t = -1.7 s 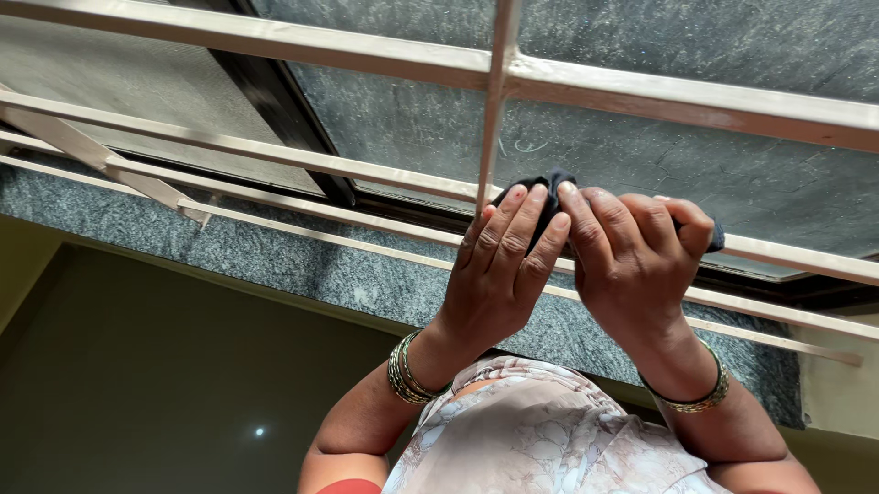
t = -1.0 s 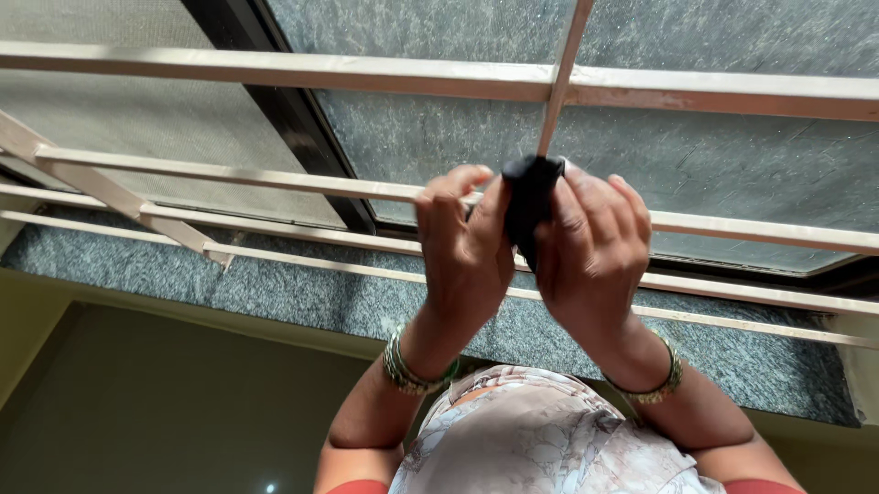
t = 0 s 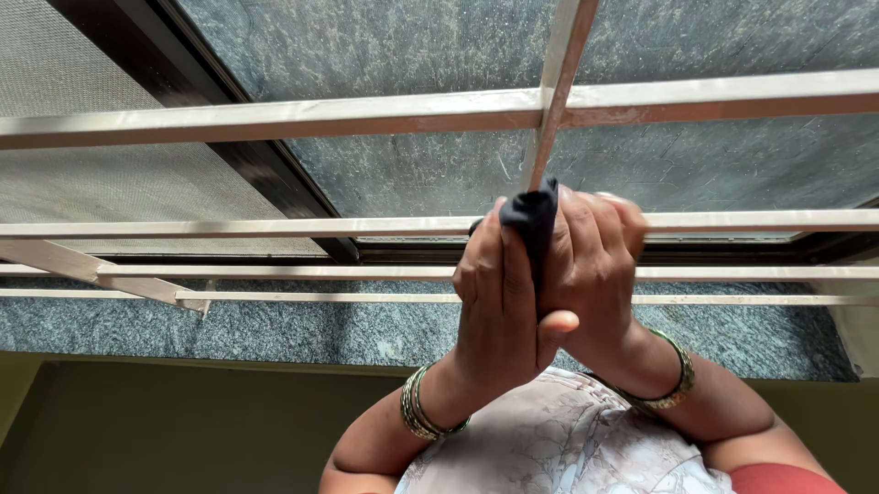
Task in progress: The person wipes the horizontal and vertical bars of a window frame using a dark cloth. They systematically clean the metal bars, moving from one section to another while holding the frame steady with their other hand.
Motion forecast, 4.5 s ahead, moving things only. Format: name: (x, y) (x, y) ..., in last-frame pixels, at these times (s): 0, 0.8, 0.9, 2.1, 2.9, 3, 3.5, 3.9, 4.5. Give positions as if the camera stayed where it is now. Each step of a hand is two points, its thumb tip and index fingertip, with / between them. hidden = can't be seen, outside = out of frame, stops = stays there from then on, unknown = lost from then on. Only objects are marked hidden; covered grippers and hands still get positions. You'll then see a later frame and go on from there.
dark cloth: (529, 220) (539, 186) (536, 224) (549, 167) (498, 259) (505, 249) (497, 271) (489, 287) (475, 294)
left hand: (575, 331)/(513, 230) (576, 285)/(504, 196) (570, 316)/(514, 243) (587, 286)/(505, 158) (540, 344)/(491, 271) (542, 342)/(493, 263) (519, 353)/(478, 292) (508, 350)/(468, 296) (510, 352)/(466, 300)
right hand: (518, 242)/(540, 199) (511, 214)/(533, 188) (520, 235)/(540, 200) (537, 161)/(538, 140) (495, 281)/(491, 276) (500, 274)/(505, 262) (484, 295)/(477, 293) (478, 315)/(468, 308) (474, 310)/(466, 302)

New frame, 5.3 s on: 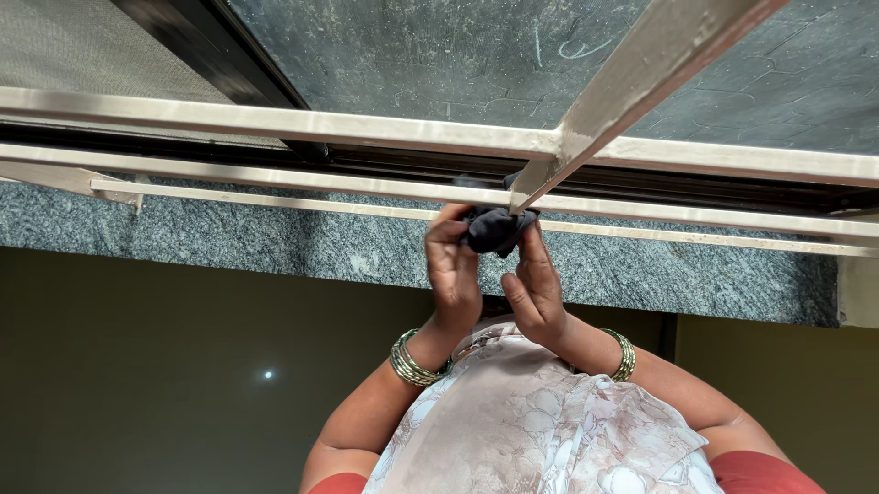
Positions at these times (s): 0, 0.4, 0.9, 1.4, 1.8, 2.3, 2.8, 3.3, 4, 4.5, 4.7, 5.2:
dark cloth: (496, 229) (501, 222) (519, 226) (508, 227) (556, 194) (548, 192) (631, 205) (599, 216) (655, 251) (640, 246) (640, 243) (662, 248)
left hand: (472, 244)/(467, 225) (506, 265)/(489, 212) (523, 277)/(513, 208) (511, 285)/(495, 216) (564, 293)/(520, 197) (574, 283)/(545, 161) (569, 314)/(573, 241) (580, 318)/(578, 248) (614, 281)/(588, 201) (613, 272)/(586, 198) (612, 269)/(583, 196) (605, 270)/(591, 201)
right hand: (508, 276)/(529, 218) (505, 240)/(500, 215) (516, 247)/(512, 221) (505, 250)/(507, 222) (536, 246)/(552, 193) (537, 209)/(575, 165) (612, 236)/(618, 186) (538, 224)/(545, 195) (620, 251)/(643, 222) (596, 243)/(614, 218) (598, 242)/(618, 221) (624, 247)/(646, 217)

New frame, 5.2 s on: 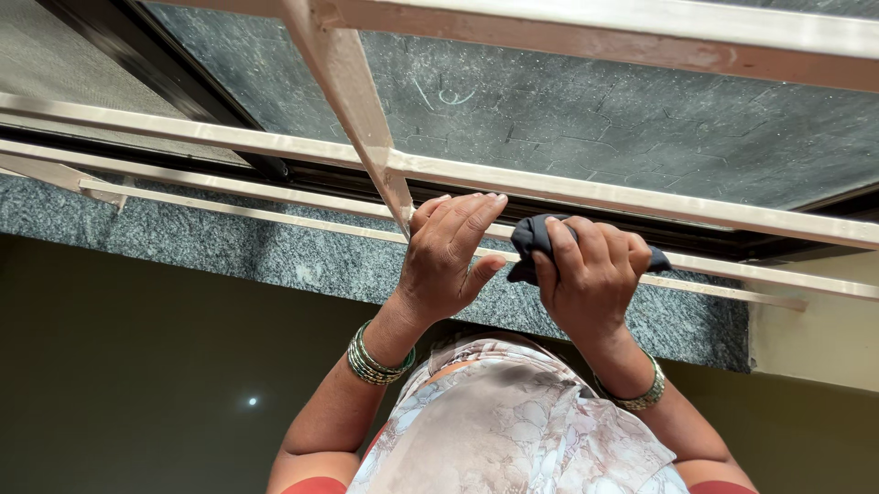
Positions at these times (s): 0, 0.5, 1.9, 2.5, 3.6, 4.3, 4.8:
dark cloth: (566, 247) (540, 239) (549, 237) (603, 241) (699, 235) (721, 212) (804, 222)
left hand: (505, 260)/(500, 200) (473, 262)/(486, 203) (499, 289)/(484, 212) (586, 272)/(573, 239) (613, 245)/(641, 217) (606, 215)/(620, 184) (687, 223)/(710, 191)
right hand: (534, 246)/(553, 219) (464, 233)/(462, 220) (452, 240)/(458, 197) (601, 273)/(598, 216) (604, 234)/(615, 221) (621, 208)/(632, 188) (699, 221)/(709, 211)

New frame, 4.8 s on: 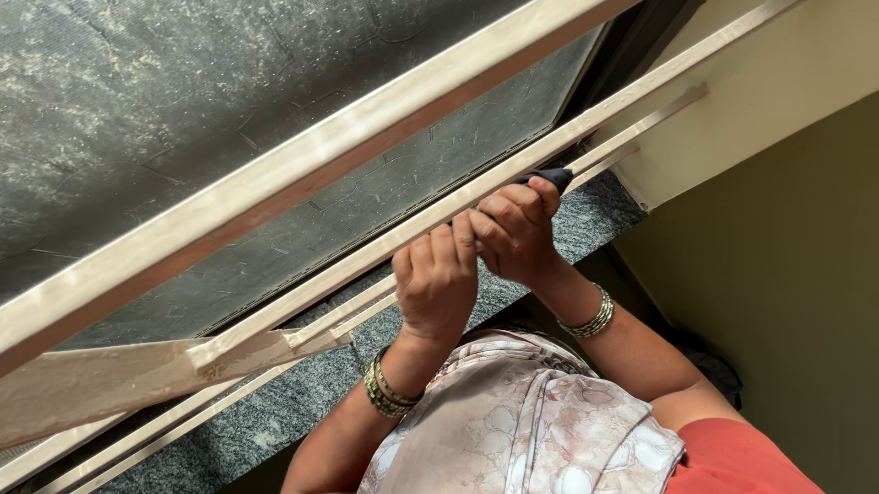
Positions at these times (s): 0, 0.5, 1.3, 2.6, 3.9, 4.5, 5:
dark cloth: (533, 187) (526, 192) (582, 147) (593, 146) (591, 157) (588, 153) (603, 154)
left hand: (460, 239)/(455, 208) (463, 239)/(468, 202) (531, 190)/(535, 156) (543, 201)/(557, 159) (567, 184)/(570, 144) (560, 185)/(557, 153) (576, 182)/(569, 155)
right hand: (467, 232)/(470, 218) (496, 212)/(490, 191) (552, 170)/(547, 160) (555, 181)/(564, 146) (578, 194)/(582, 171) (572, 191)/(578, 155) (579, 185)/(590, 155)

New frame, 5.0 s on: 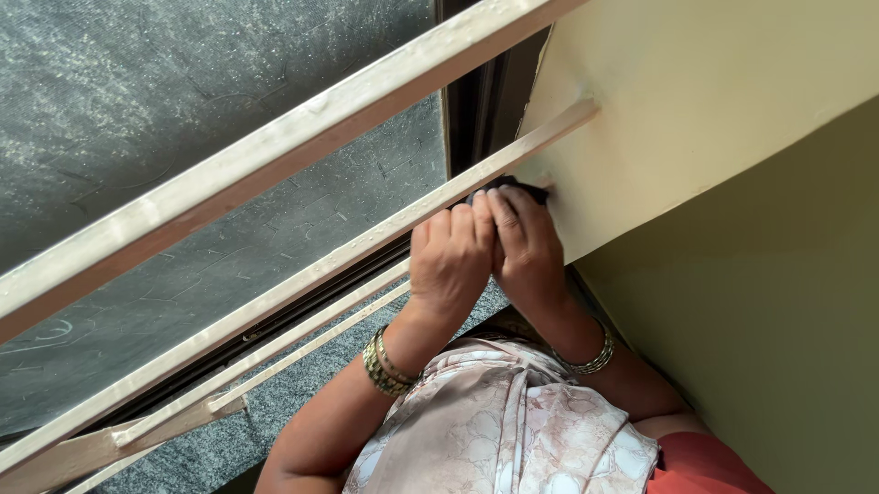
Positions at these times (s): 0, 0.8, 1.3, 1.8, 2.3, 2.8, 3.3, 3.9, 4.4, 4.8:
dark cloth: (508, 192) (540, 113) (564, 99) (490, 137) (582, 95) (585, 107) (508, 142) (512, 194) (449, 258) (438, 248)
left hand: (484, 220)/(474, 193) (512, 161)/(514, 117) (520, 154)/(522, 105) (408, 188)/(408, 146) (512, 156)/(511, 148) (497, 159)/(498, 130) (450, 191)/(445, 149) (470, 219)/(464, 190) (409, 319)/(410, 272) (420, 328)/(423, 298)
right hand: (491, 222)/(495, 193) (505, 155)/(525, 121) (531, 129)/(546, 88) (422, 177)/(422, 126) (530, 125)/(532, 93) (514, 122)/(527, 110) (454, 179)/(471, 139) (468, 201)/(499, 174) (451, 272)/(431, 241) (446, 273)/(443, 234)

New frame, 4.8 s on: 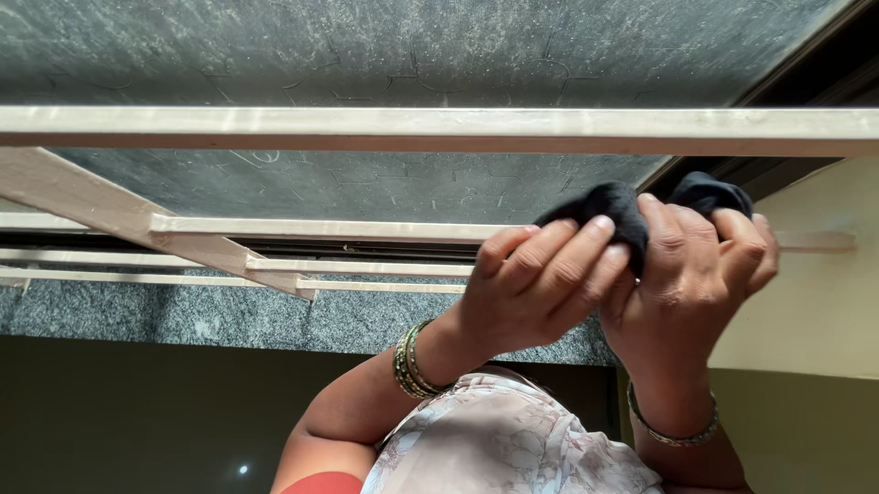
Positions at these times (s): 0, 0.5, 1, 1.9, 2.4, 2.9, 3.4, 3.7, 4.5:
dark cloth: (646, 214) (512, 217) (648, 227) (503, 242) (497, 228) (383, 213) (406, 237) (322, 239) (318, 224)
left hand: (595, 275)/(619, 249) (466, 235)/(471, 195) (587, 240)/(627, 215) (456, 269)/(454, 236) (451, 258)/(448, 222) (334, 256)/(324, 221) (353, 269)/(351, 227) (311, 279)/(293, 245) (314, 269)/(288, 275)
right hand: (627, 242)/(647, 206) (496, 235)/(506, 205) (617, 258)/(643, 247) (497, 256)/(493, 244) (488, 261)/(503, 227) (364, 238)/(360, 223) (398, 245)/(430, 221) (283, 225)/(334, 223) (341, 256)/(307, 241)

